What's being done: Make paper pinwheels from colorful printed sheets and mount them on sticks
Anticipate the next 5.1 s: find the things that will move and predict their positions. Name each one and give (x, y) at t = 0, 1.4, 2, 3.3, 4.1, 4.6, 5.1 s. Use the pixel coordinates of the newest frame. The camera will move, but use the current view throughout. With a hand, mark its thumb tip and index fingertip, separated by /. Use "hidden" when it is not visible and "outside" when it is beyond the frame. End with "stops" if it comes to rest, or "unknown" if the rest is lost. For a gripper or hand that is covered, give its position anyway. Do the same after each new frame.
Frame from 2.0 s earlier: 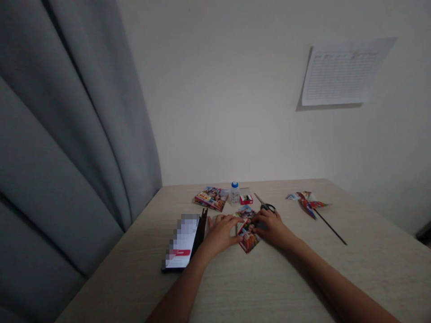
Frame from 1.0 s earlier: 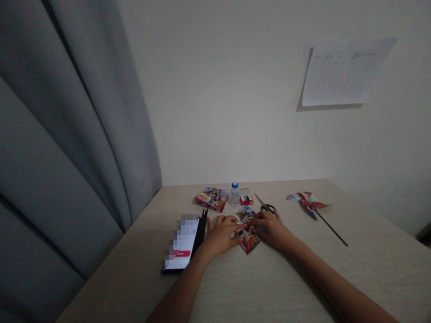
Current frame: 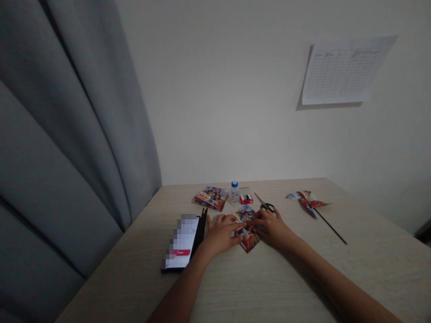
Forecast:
clear glue bottle with blue top: (234, 193) (234, 193) (234, 193) (236, 191) (252, 197) (259, 201) (258, 206)
left hand: (244, 240)/(246, 226) (243, 240)/(243, 221) (242, 236)/(237, 218) (240, 235)/(240, 226) stops
right hand: (254, 230)/(247, 225) (254, 229)/(250, 226) (256, 217)/(249, 212) (246, 203)/(234, 192) (261, 206)/(248, 195) (262, 203)/(258, 193) (257, 205)/(259, 208)

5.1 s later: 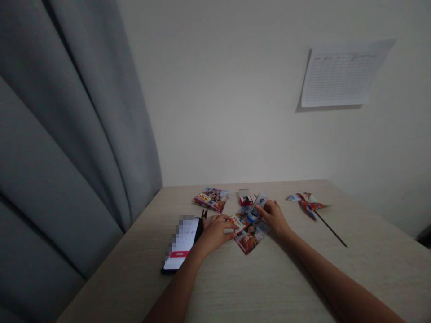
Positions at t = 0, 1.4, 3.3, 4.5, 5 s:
clear glue bottle with blue top: (257, 208) (248, 211) (254, 212) (258, 203) (258, 197)
right hand: (256, 206)/(259, 210) (246, 217)/(246, 213) (262, 213)/(254, 198) (263, 206)/(261, 196) (255, 203)/(259, 199)

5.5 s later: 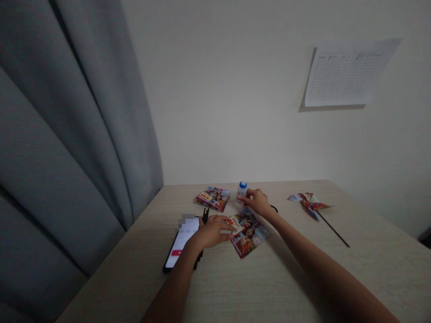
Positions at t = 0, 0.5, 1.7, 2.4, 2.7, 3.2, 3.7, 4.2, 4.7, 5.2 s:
left hand: (233, 237)/(235, 231) (232, 237)/(236, 231) (236, 236)/(239, 229) (237, 238)/(239, 229) (240, 237)/(240, 229) (240, 237)/(240, 227) (241, 237)/(244, 221) stops
right hand: (239, 196)/(244, 201) (235, 197)/(240, 200) (255, 246)/(251, 242) (259, 237)/(249, 236) (254, 228)/(249, 222) (254, 226)/(251, 226) (254, 227)/(252, 228) (254, 227)/(252, 229) (253, 229)/(247, 227) (253, 228)/(248, 228)

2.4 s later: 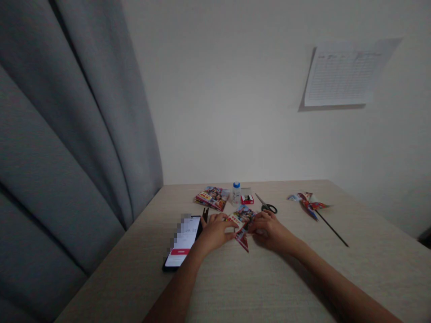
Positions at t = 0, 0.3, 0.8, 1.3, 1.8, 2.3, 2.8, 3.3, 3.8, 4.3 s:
left hand: (236, 237)/(238, 229) (239, 237)/(239, 228) (239, 237)/(239, 227) (241, 237)/(244, 221) stops
right hand: (258, 236)/(248, 236) (253, 227)/(248, 221) (253, 226)/(250, 226) (253, 226)/(251, 228) (253, 227)/(251, 229) (252, 229)/(246, 226) stops

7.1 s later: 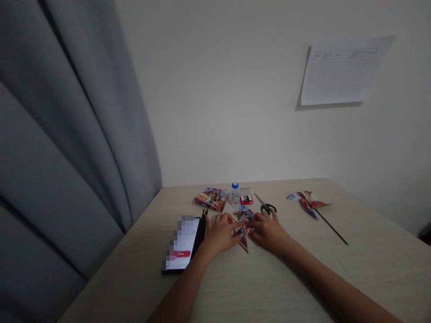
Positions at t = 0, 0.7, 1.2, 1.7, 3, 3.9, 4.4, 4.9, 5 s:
clear glue bottle with blue top: (235, 194) (235, 194) (235, 194) (235, 194) (235, 195) (258, 203) (255, 211) stops
left hand: (243, 236)/(245, 224) (243, 236)/(244, 223) (238, 238)/(243, 219) (234, 239)/(242, 219) (232, 225)/(233, 217) unknown
right hand: (251, 232)/(244, 227) (251, 232)/(245, 227) (251, 229)/(243, 225) (258, 232)/(248, 231) (245, 205)/(232, 197) (264, 202)/(259, 189) (249, 212)/(255, 216) (246, 217)/(250, 217) (246, 217)/(250, 217)

